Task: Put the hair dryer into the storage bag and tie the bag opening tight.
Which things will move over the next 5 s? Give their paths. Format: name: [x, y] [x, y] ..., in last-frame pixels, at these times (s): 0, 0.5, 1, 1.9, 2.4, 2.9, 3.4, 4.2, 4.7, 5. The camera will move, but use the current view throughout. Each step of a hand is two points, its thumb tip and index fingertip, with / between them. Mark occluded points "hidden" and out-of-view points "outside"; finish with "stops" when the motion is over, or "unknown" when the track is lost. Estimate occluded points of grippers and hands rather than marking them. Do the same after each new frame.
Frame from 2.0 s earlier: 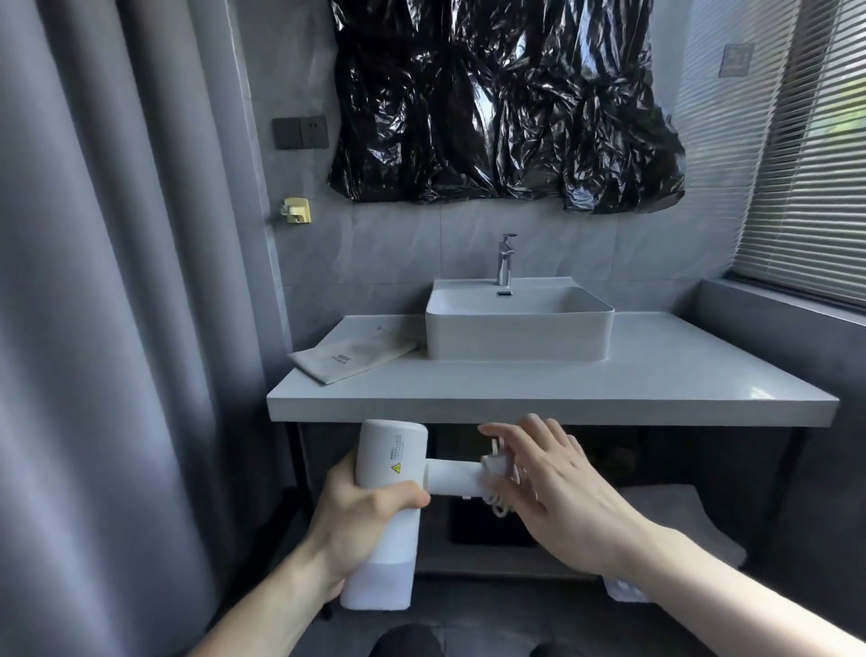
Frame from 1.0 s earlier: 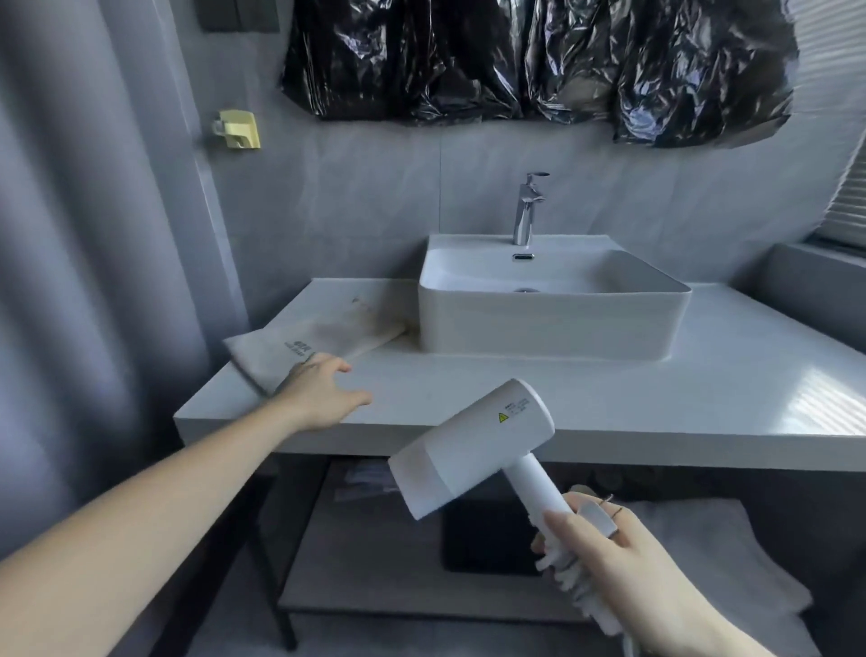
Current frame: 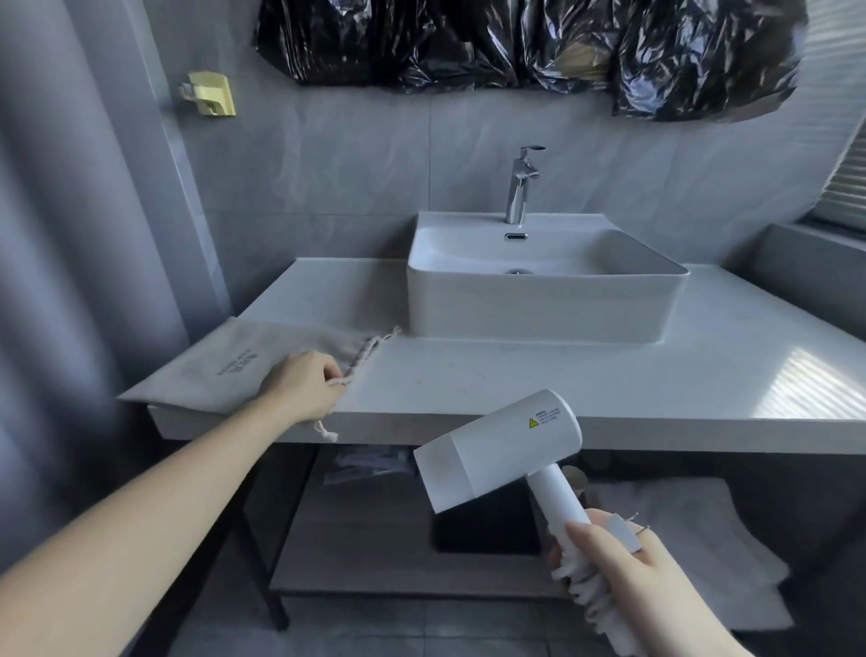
white hair dryer with cord: [522, 461] [601, 590] outside hidden hidden hidden hidden hidden hidden hidden
beige drawstring storage bag: [250, 366] [333, 620] outside hidden hidden hidden hidden hidden hidden hidden
left hand: [341, 388]/[340, 393] [326, 581]/[389, 572] outside outside outside outside outside outside outside outside
right hand: [566, 525]/[559, 562] outside unknown

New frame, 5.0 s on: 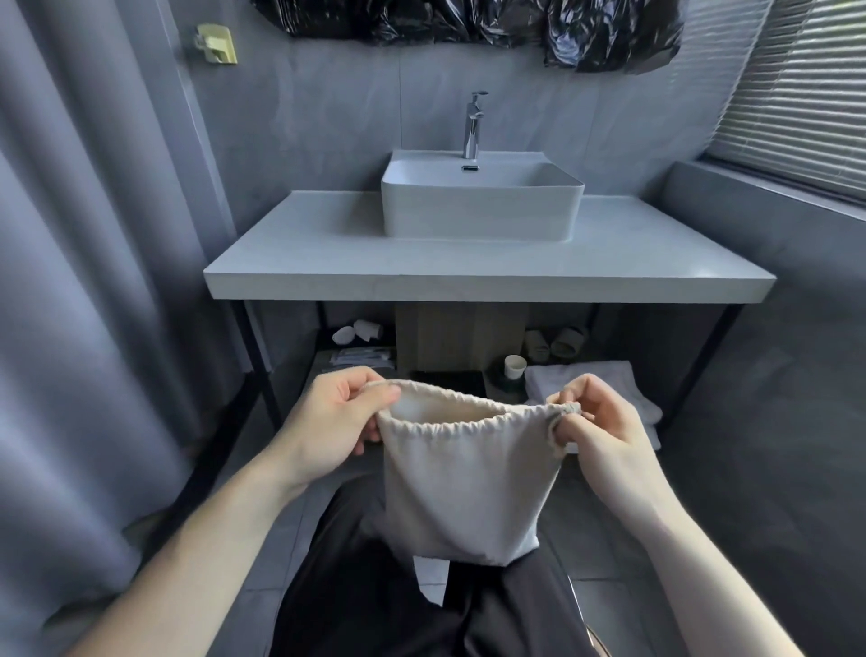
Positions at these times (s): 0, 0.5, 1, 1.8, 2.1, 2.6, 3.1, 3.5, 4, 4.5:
beige drawstring storage bag: [463, 481] [431, 481] [430, 483] [437, 479] [436, 472] [456, 461] [448, 457] [439, 458] [437, 462] [443, 465]
left hand: [396, 388]/[388, 415] [379, 382]/[374, 414] [372, 378]/[373, 411] [359, 376]/[370, 415] [325, 354]/[338, 392] [293, 334]/[304, 375] [251, 328]/[269, 356] [249, 311]/[271, 343] [247, 323]/[267, 342] [417, 398]/[408, 417]
right hand: [564, 429]/[566, 424] [544, 451]/[535, 435] [545, 449]/[534, 472] [559, 404]/[583, 440] [585, 377]/[584, 431] [645, 366]/[629, 379] [663, 385]/[640, 383] [591, 375]/[577, 362] [477, 380]/[475, 397] [501, 374]/[499, 400]

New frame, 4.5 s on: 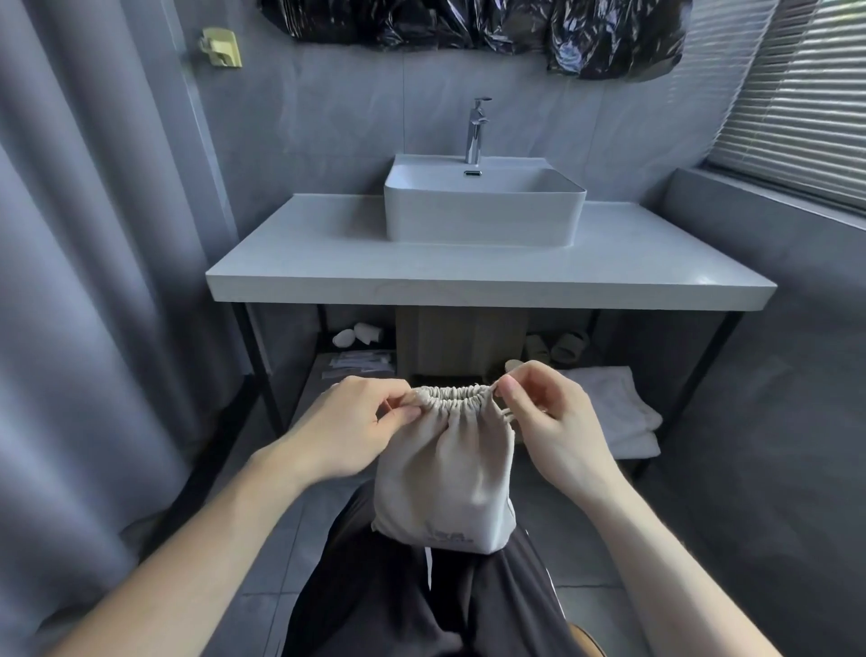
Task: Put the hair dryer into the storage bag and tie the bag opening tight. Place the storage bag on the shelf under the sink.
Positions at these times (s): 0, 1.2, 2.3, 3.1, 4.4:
beige drawstring storage bag: [447, 471] [437, 477] [431, 485] [425, 458] [444, 397]
left hand: [421, 404]/[411, 423] [374, 395]/[338, 412] [390, 383]/[398, 414] [403, 398]/[402, 416] [414, 397]/[404, 408]
right hand: [505, 381]/[503, 407] [528, 398]/[528, 429] [473, 455]/[462, 432] [444, 403]/[446, 384] [507, 365]/[498, 371]

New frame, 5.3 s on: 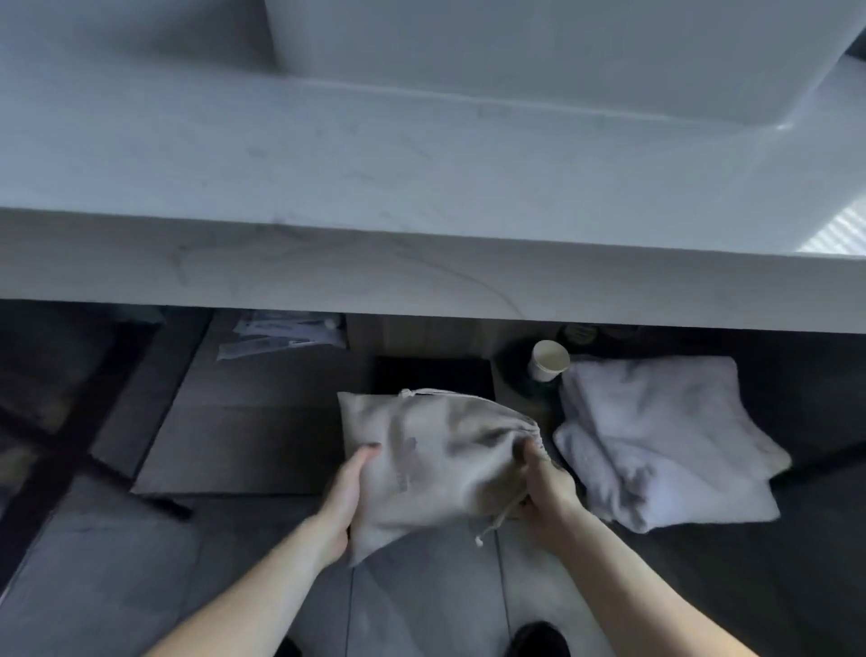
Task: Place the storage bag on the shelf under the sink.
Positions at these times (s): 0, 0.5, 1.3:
beige drawstring storage bag: [436, 461] [428, 414] [436, 403]
left hand: [382, 446]/[394, 460] [376, 398]/[373, 410] [389, 399]/[374, 389]
right hand: [527, 437]/[515, 456] [500, 389]/[495, 399] [484, 418]/[484, 408]

